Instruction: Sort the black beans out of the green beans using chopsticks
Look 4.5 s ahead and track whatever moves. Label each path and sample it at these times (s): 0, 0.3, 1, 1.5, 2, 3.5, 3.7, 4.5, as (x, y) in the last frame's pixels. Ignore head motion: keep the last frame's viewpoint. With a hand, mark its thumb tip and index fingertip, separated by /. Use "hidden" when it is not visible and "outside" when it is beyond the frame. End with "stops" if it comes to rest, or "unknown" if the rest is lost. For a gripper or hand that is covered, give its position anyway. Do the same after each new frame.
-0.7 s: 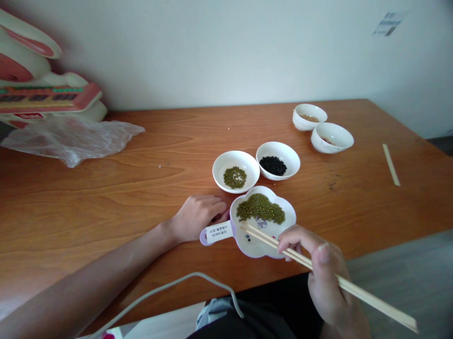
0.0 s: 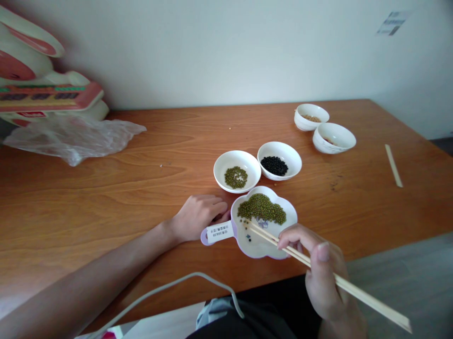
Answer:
pair of wooden chopsticks: (320, 268) (322, 267) (327, 241) (343, 277) (330, 272) (345, 277) (345, 275) (338, 256)
right hand: (321, 247)/(282, 255) (324, 241)/(285, 252) (374, 235)/(292, 216) (372, 269)/(303, 269) (333, 255)/(286, 260) (349, 258)/(298, 261) (348, 249)/(298, 257) (439, 284)/(304, 235)

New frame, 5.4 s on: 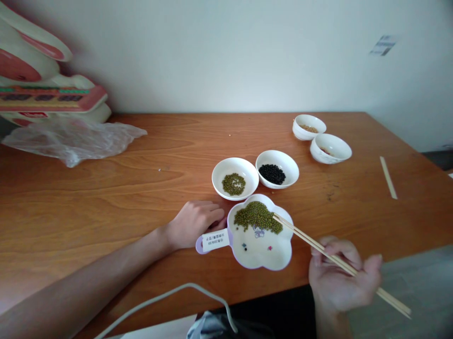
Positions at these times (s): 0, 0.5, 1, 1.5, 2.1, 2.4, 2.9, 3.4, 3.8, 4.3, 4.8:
pair of wooden chopsticks: (335, 260) (338, 264) (337, 262) (333, 261) (332, 258) (331, 258) (319, 251) (323, 275) (320, 260) (307, 256) (318, 264)
left hand: (224, 220)/(212, 227) (223, 220)/(213, 227) (223, 220)/(215, 226) (220, 219)/(213, 227) (222, 219)/(214, 226) (225, 214)/(218, 225) (228, 207)/(218, 219) (228, 213)/(217, 223) stops
right hand: (385, 262)/(330, 255) (385, 265)/(326, 255) (381, 262)/(322, 254) (374, 254)/(319, 255) (368, 254)/(317, 253) (363, 248)/(321, 256) (336, 240)/(309, 250) (349, 261)/(303, 269) (347, 251)/(298, 253) (334, 250)/(289, 249) (356, 254)/(301, 262)

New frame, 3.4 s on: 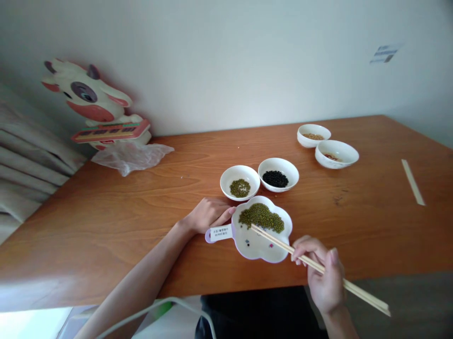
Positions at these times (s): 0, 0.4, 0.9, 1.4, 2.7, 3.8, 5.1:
pair of wooden chopsticks: (314, 266) (312, 253) (301, 249) (310, 256) (302, 253) (309, 257) (311, 258)
right hand: (337, 253)/(297, 261) (335, 243)/(293, 247) (322, 241)/(286, 244) (341, 244)/(295, 255) (324, 243)/(286, 252) (347, 252)/(292, 254) (337, 246)/(292, 258)

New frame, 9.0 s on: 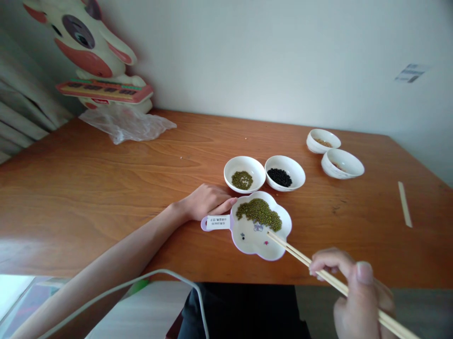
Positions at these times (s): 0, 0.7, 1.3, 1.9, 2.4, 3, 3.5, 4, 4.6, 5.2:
pair of wooden chopsticks: (340, 285) (333, 272) (322, 167) (300, 201) (302, 199) (300, 202) (299, 205) (303, 203) (323, 188) (297, 205)
right hand: (361, 274)/(316, 273) (417, 295)/(321, 269) (368, 134)/(312, 174) (317, 180)/(288, 213) (317, 176)/(289, 211) (312, 181)/(285, 214) (308, 185)/(283, 216) (322, 178)/(293, 213) (360, 169)/(313, 188) (311, 185)/(283, 216)

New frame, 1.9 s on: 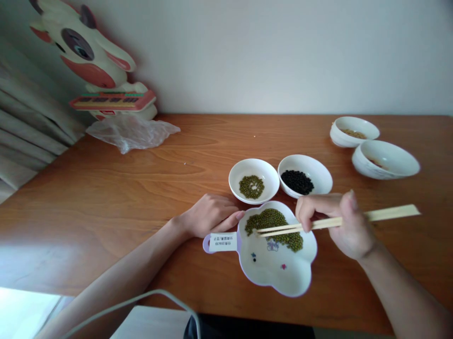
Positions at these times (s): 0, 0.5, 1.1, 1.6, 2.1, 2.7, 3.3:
pair of wooden chopsticks: (330, 222) (332, 220) (329, 224) (329, 229) (335, 226) (366, 205) (326, 228)
right hand: (357, 195)/(312, 236) (357, 188)/(314, 233) (349, 195)/(307, 237) (342, 202)/(305, 240) (366, 191)/(319, 238) (439, 178)/(350, 205) (346, 201)/(304, 239)

